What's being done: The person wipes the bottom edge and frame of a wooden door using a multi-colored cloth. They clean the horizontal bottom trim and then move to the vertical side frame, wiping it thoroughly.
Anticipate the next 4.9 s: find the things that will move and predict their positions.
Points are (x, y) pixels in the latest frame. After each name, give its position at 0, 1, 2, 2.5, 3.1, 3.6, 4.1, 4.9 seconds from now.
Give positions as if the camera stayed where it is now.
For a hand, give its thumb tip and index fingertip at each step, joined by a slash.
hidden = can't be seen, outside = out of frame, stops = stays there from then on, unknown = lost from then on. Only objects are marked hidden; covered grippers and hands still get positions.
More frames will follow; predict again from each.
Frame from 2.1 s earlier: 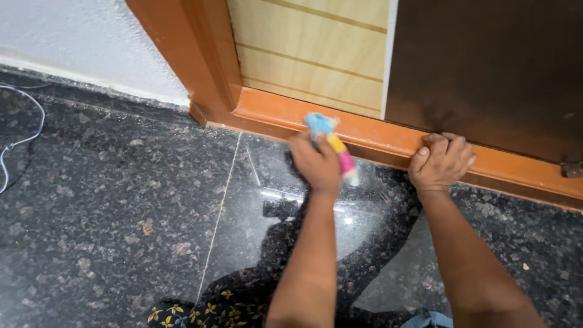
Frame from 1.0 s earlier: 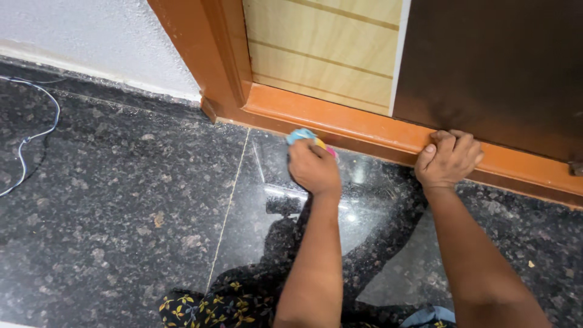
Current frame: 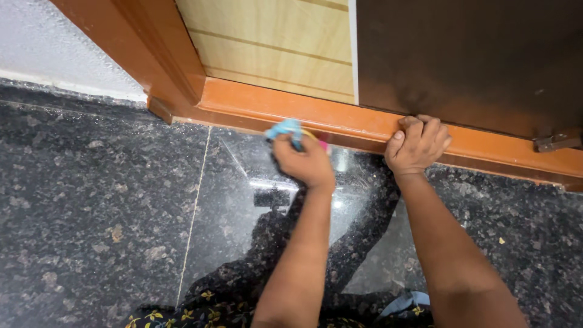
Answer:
blue, yellow and pink striped cloth: (296, 136) (324, 143) (371, 168) (365, 167) (379, 169) (473, 193) (490, 203) (507, 189)
left hand: (298, 136)/(292, 132) (346, 151)/(345, 151) (375, 160)/(377, 152) (350, 166)/(362, 157) (337, 156)/(349, 156) (339, 154)/(347, 155) (336, 151)/(342, 154) (335, 151)/(343, 154)
right hand: (398, 130)/(405, 122) (398, 133)/(405, 125) (396, 135)/(404, 125) (404, 134)/(406, 134) (384, 171)/(376, 153) (506, 181)/(496, 176) (529, 189)/(551, 188) (466, 177)/(460, 174)

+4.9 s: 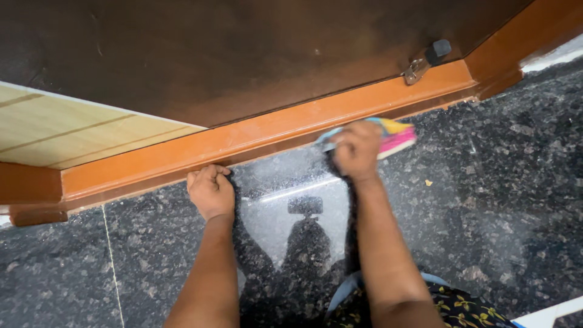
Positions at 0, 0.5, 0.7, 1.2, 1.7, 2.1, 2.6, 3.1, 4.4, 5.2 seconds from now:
blue, yellow and pink striped cloth: (378, 136) (388, 133) (369, 118) (298, 145) (299, 147) (319, 144) (420, 134) (345, 115) (458, 107) (445, 113)
left hand: (217, 174)/(226, 173) (215, 172)/(225, 173) (216, 172)/(225, 173) (215, 173)/(224, 174) (215, 173)/(225, 173) (214, 174)/(223, 173) (216, 172)/(225, 172) (216, 173)/(225, 172) (346, 177)/(339, 145) (341, 176)/(336, 151)
right hand: (340, 141)/(333, 141) (403, 124)/(418, 116) (364, 121)/(374, 126) (278, 155)/(273, 152) (280, 154)/(278, 150) (295, 153)/(296, 154) (397, 136)/(403, 126) (328, 137)/(330, 127) (448, 106)/(473, 94) (430, 117)/(463, 97)

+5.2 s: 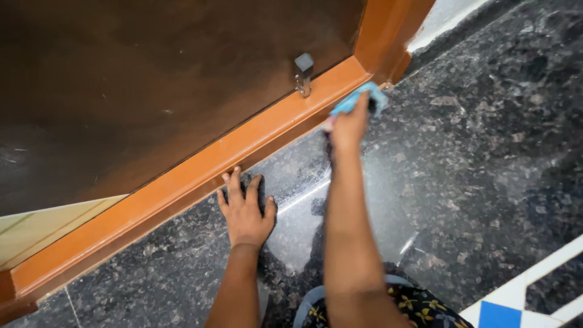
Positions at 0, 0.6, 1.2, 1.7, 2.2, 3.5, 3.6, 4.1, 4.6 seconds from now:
blue, yellow and pink striped cloth: (356, 103) (349, 103) (312, 121) (346, 78) (340, 81) (334, 81) (329, 85) (355, 82) (312, 107)
right hand: (344, 111)/(368, 83) (339, 109)/(362, 87) (292, 139)/(300, 107) (334, 84)/(339, 70) (337, 107)/(320, 86) (335, 107)/(320, 81) (330, 108)/(314, 83) (356, 106)/(350, 80) (304, 130)/(311, 101)

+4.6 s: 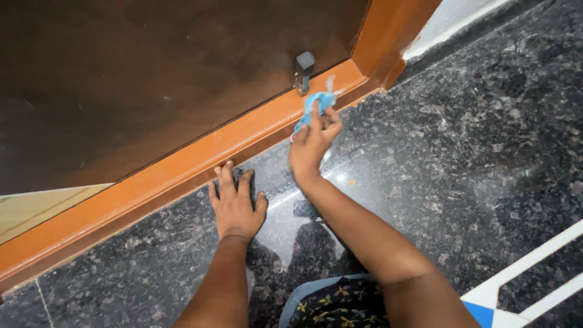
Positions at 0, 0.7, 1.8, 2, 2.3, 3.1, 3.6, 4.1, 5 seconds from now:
blue, yellow and pink striped cloth: (315, 108) (299, 130) hidden hidden hidden hidden outside outside outside
right hand: (306, 130)/(315, 102) (295, 144)/(297, 127) unknown

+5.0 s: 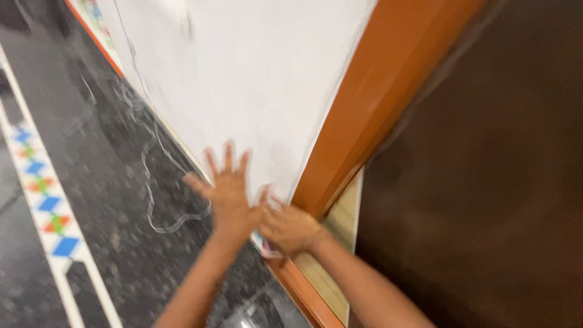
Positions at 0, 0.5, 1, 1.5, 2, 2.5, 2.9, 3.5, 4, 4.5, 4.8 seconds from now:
blue, yellow and pink striped cloth: (267, 244) (366, 226) (403, 150) (534, 68) outside outside hidden hidden outside hidden hidden
left hand: (268, 183)/(245, 150) (412, 145)/(398, 85) (326, 166)/(331, 149) (340, 109)/(351, 53) (437, 71)/outside outside (573, 14)/outside outside outside outside outside
right hand: (278, 264)/(265, 224) (377, 226)/(381, 217) (442, 128)/(446, 111) outside unknown

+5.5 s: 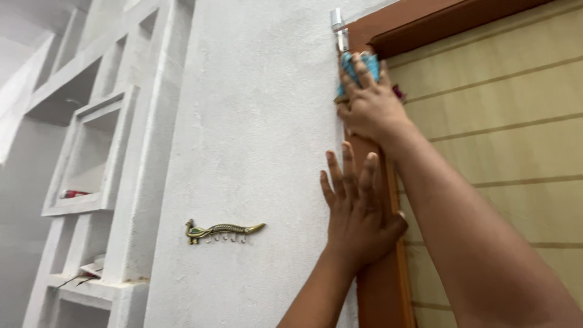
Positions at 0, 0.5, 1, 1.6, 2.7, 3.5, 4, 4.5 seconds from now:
blue, yellow and pink striped cloth: (363, 77) (362, 81) (371, 122) (367, 57) (380, 64) (388, 108) (365, 52) (361, 79)
left hand: (396, 215)/(369, 153) (396, 216)/(361, 151) (392, 211)/(363, 151) (393, 212)/(366, 143) (410, 227)/(364, 157) (413, 225)/(353, 160) (407, 212)/(353, 154) (401, 213)/(345, 155)
right hand: (338, 106)/(341, 72) (337, 106)/(343, 71) (345, 153)/(352, 104) (342, 73)/(371, 30) (351, 88)/(378, 37) (356, 131)/(381, 87) (336, 84)/(339, 45) (331, 108)/(334, 74)

